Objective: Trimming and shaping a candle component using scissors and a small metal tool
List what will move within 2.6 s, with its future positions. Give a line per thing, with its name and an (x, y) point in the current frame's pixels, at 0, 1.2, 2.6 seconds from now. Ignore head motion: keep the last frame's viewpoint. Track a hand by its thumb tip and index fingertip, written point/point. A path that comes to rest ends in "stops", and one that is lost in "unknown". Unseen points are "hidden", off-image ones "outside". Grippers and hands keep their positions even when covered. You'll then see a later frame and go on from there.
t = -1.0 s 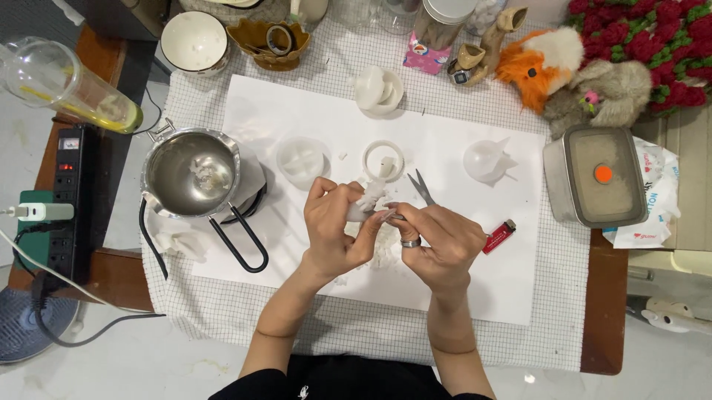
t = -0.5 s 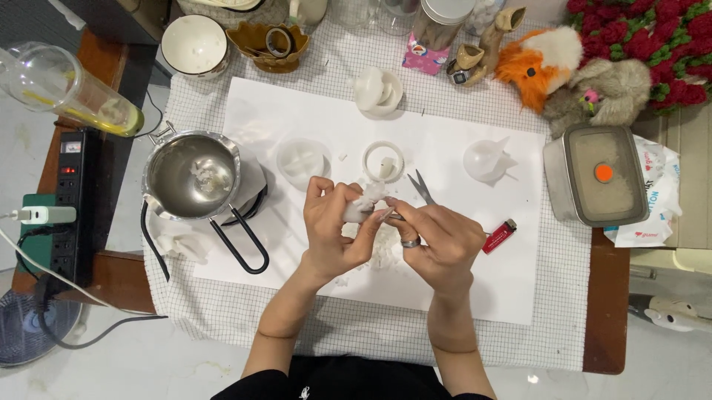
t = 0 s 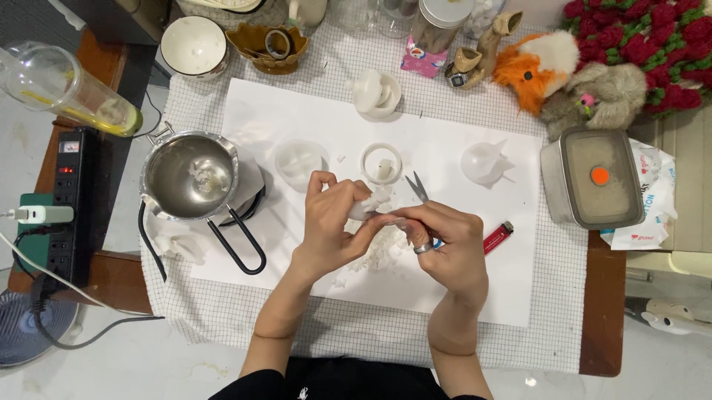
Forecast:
left hand: (391, 213)/(369, 208) (384, 220)/(368, 201) (372, 203)/(357, 211)

